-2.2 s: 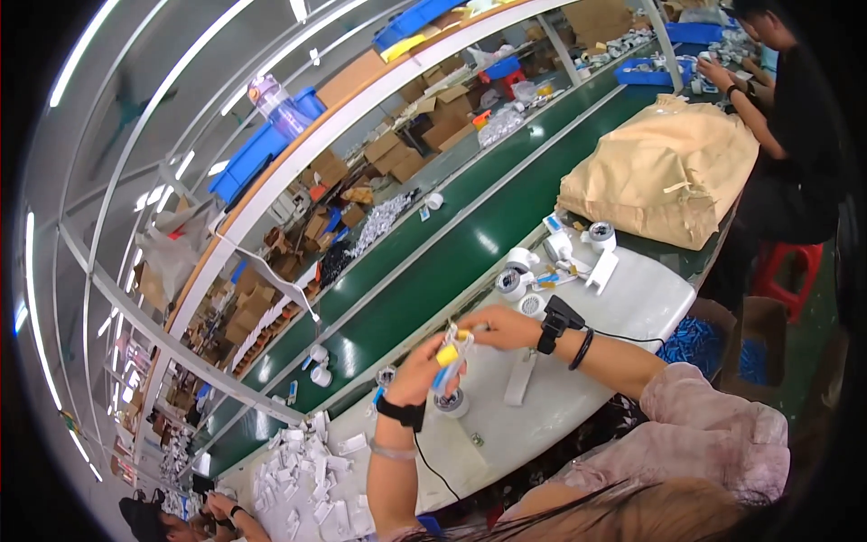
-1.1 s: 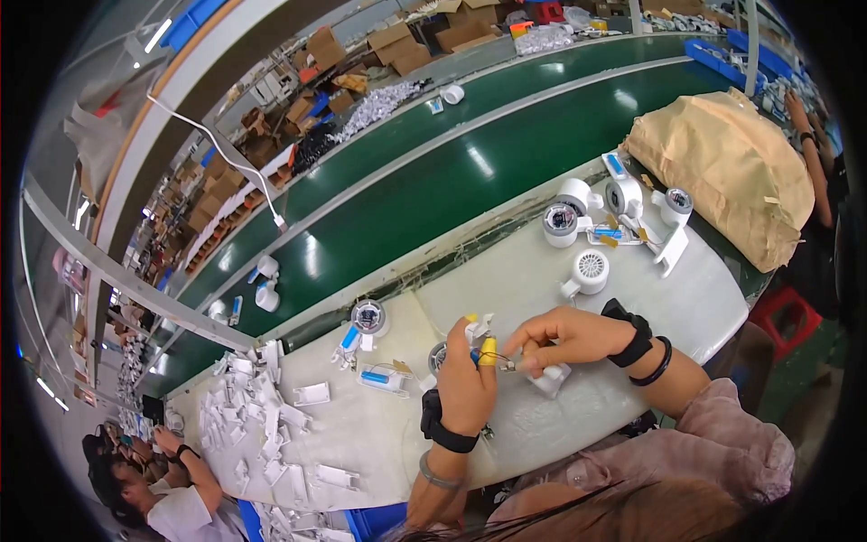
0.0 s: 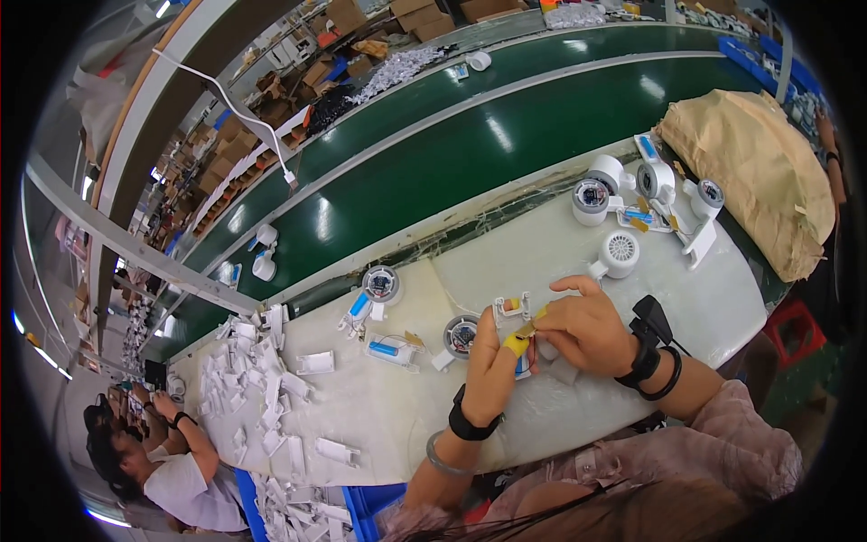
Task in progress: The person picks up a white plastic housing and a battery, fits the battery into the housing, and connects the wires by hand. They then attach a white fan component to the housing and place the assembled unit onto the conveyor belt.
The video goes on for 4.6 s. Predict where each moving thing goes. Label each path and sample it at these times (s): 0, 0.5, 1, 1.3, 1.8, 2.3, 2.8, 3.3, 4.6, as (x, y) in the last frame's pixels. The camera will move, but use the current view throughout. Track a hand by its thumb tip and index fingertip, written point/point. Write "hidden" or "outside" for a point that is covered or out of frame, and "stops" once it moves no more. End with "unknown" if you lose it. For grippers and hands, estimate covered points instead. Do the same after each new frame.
white mini fan with battery housing: (516, 332) (524, 326) (528, 329) (527, 326) (530, 325) (532, 323) (518, 343) (442, 203) (442, 203)
white mini fan with battery housing: (461, 336) (461, 336) (461, 336) (461, 336) (461, 336) (461, 336) (461, 336) (408, 350) (500, 329)
left hand: (519, 334)/(520, 305) (523, 342)/(527, 309) (528, 340)/(523, 310) (526, 335)/(523, 307) (529, 331)/(529, 309) (529, 332)/(533, 314) (480, 322)/(480, 290) (402, 365)/(396, 329) (498, 315)/(505, 296)
right hand: (543, 334)/(541, 328) (544, 334)/(542, 326) (545, 332)/(542, 324) (546, 335)/(542, 326) (544, 336)/(541, 325) (543, 341)/(541, 327) (540, 308)/(540, 298) (426, 299)/(421, 277) (536, 316)/(538, 307)

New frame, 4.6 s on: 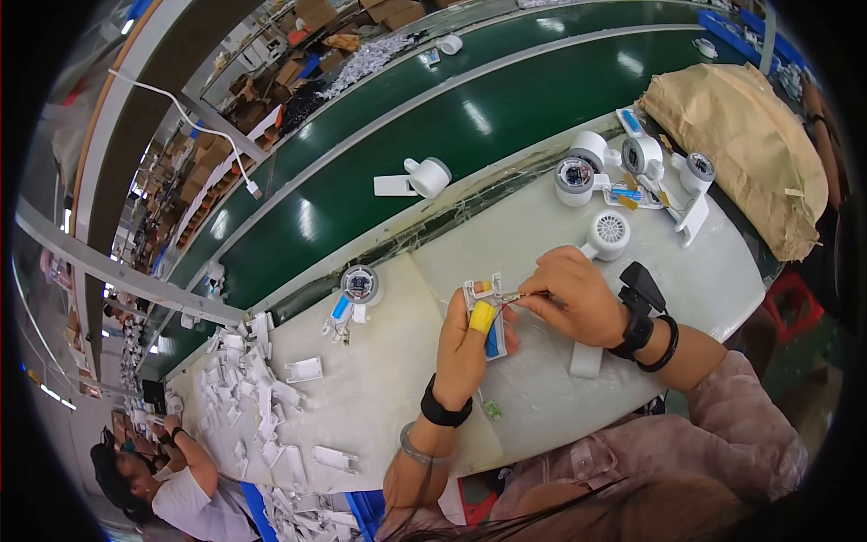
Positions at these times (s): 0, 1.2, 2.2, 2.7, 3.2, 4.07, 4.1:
white mini fan with battery housing: (490, 322) (506, 316) (512, 317) (511, 318) (502, 322) (449, 322) (451, 323)
left hand: (487, 308)/(493, 288) (503, 328)/(507, 299) (510, 324)/(504, 292) (510, 325)/(508, 298) (498, 314)/(511, 298) (432, 277)/(460, 272) (432, 277)/(460, 272)
right hand: (528, 307)/(528, 298) (530, 319)/(526, 311) (532, 317)/(526, 313) (533, 324)/(525, 317) (525, 325)/(522, 305) (488, 276)/(476, 254) (488, 281)/(476, 262)

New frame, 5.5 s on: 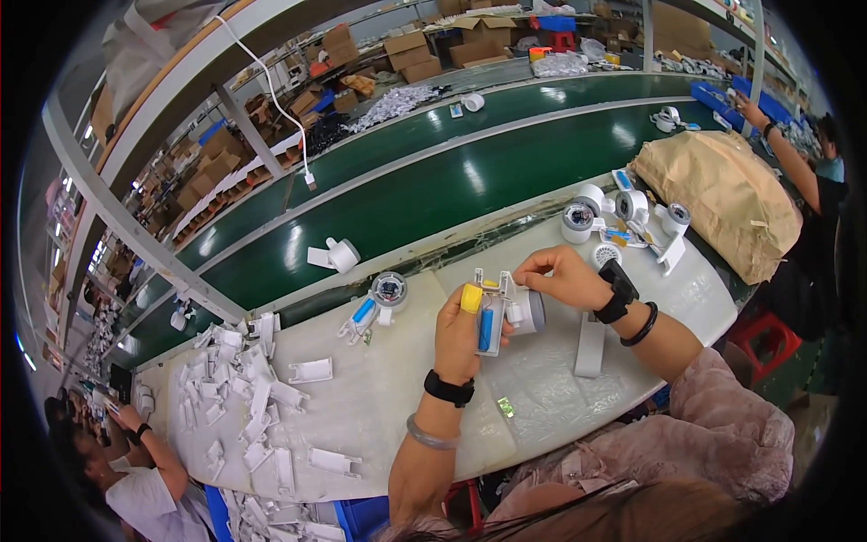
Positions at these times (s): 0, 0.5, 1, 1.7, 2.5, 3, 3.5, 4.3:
white mini fan with battery housing: (497, 317) (500, 320) (489, 315) (418, 213) (389, 196) stops
white mini fan with battery housing: (385, 294) (385, 294) (385, 294) (385, 294) (522, 317) (548, 325) (513, 319) (517, 323)
left hand: (473, 291)/(490, 286) (477, 292)/(494, 286) (464, 285)/(484, 285) (348, 305)/(333, 290) (468, 288)/(485, 270) (517, 317)/(512, 297) (508, 321)/(507, 304) (511, 323)/(517, 304)
right hand: (521, 281)/(516, 280) (523, 292)/(518, 292) (522, 273)/(513, 248) (439, 259)/(432, 228) (512, 273)/(503, 296) (558, 297)/(544, 318) (544, 314)/(551, 311) (541, 325)/(541, 314)

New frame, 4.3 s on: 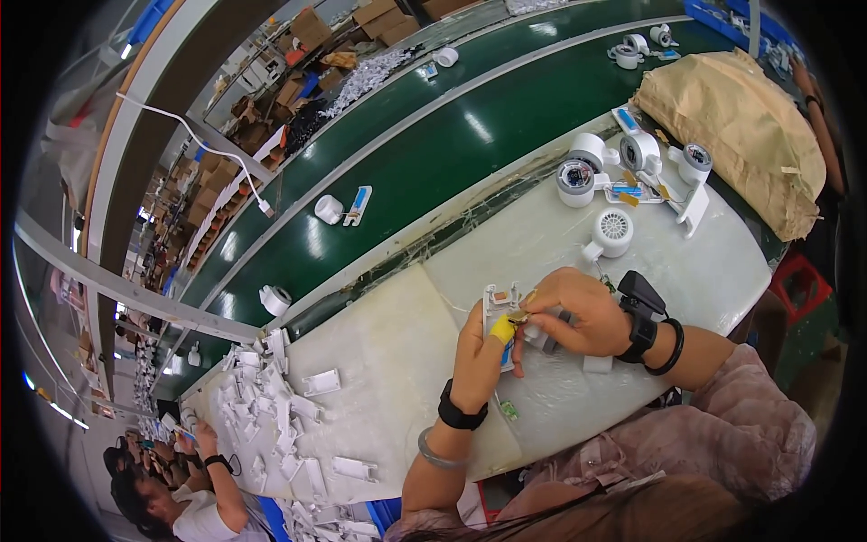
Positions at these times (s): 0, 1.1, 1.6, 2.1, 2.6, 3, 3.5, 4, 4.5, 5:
white mini fan with battery housing: (507, 325) (515, 317) stops
left hand: (504, 321)/(510, 295) (517, 337)/(517, 307) (516, 336)/(517, 303) (520, 329)/(514, 299) (520, 323)/(517, 301) (528, 330)/(521, 303) (530, 328)/(524, 301) (528, 333)/(519, 297) (526, 324)/(537, 318) (530, 330)/(521, 297)

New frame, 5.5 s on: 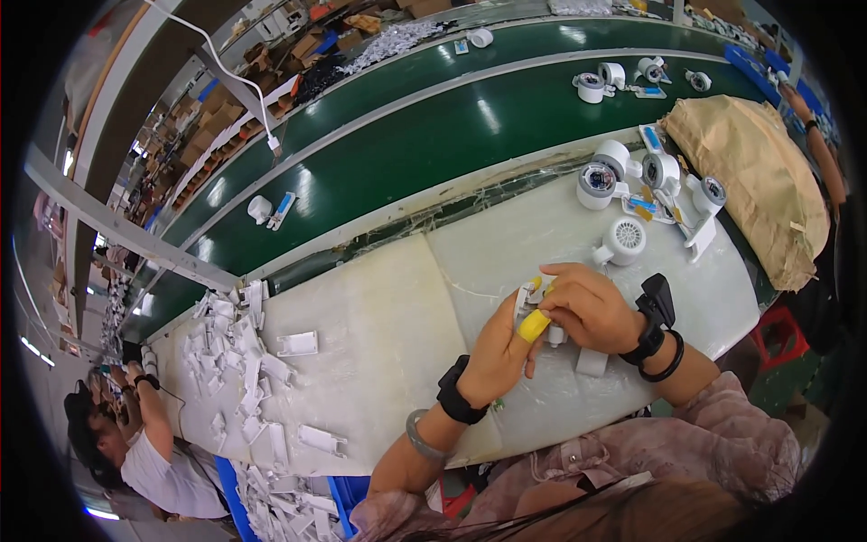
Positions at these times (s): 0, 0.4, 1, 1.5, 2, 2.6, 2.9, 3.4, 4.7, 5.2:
white mini fan with battery housing: (534, 305) (531, 303) (533, 306) (533, 306) (535, 305) (531, 309) (531, 308) (535, 310) (501, 276) (358, 150)
left hand: (538, 317)/(543, 290) (540, 323)/(540, 292) (541, 328)/(540, 299) (546, 333)/(532, 285) (547, 336)/(535, 285) (556, 341)/(533, 290) (554, 341)/(532, 290) (548, 338)/(528, 278) (451, 249)/(461, 244) (441, 135)/(427, 108)
right hand: (550, 314)/(549, 305) (551, 318)/(549, 305) (552, 320)/(550, 306) (555, 324)/(552, 314) (559, 325)/(552, 316) (557, 332)/(554, 321) (556, 331)/(552, 320) (557, 328)/(552, 317) (546, 290)/(555, 283) (552, 281)/(556, 273)

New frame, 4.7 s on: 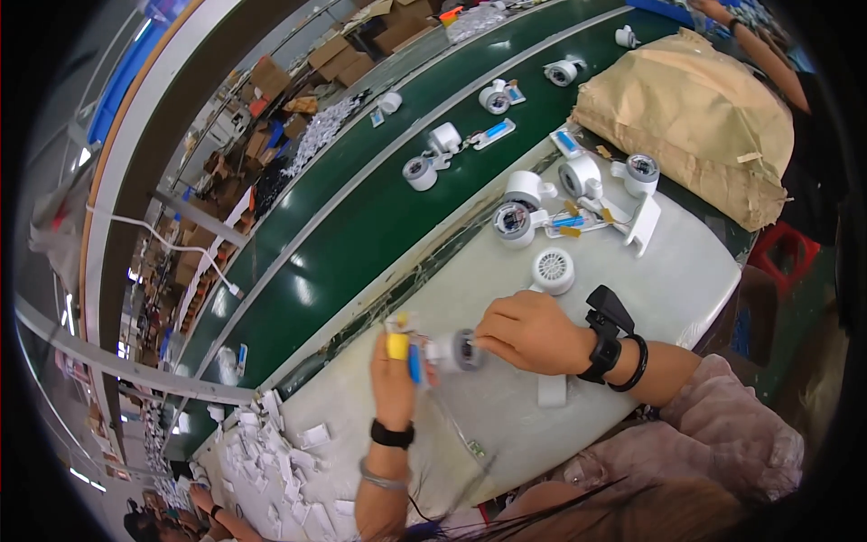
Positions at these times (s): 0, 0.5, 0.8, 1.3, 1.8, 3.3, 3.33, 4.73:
white mini fan with battery housing: (431, 352) (296, 279) stops
white mini fan with battery housing: (420, 172) (420, 172) (413, 175) (412, 195) (298, 326) (502, 403) (500, 405) (454, 341)
left hand: (396, 334)/(407, 325) (376, 222)/(356, 201) (418, 184)/(398, 164) (396, 202)/(393, 204) (337, 294)/(347, 279) (485, 392)/(480, 349) (481, 393)/(478, 353) (474, 352)/(467, 324)
right hand: (482, 347)/(487, 340) (480, 341)/(482, 333) (522, 300)/(521, 288) (582, 181)/(588, 158) (361, 248)/(425, 220) (510, 391)/(517, 403) (507, 388)/(518, 397) (496, 342)/(483, 338)

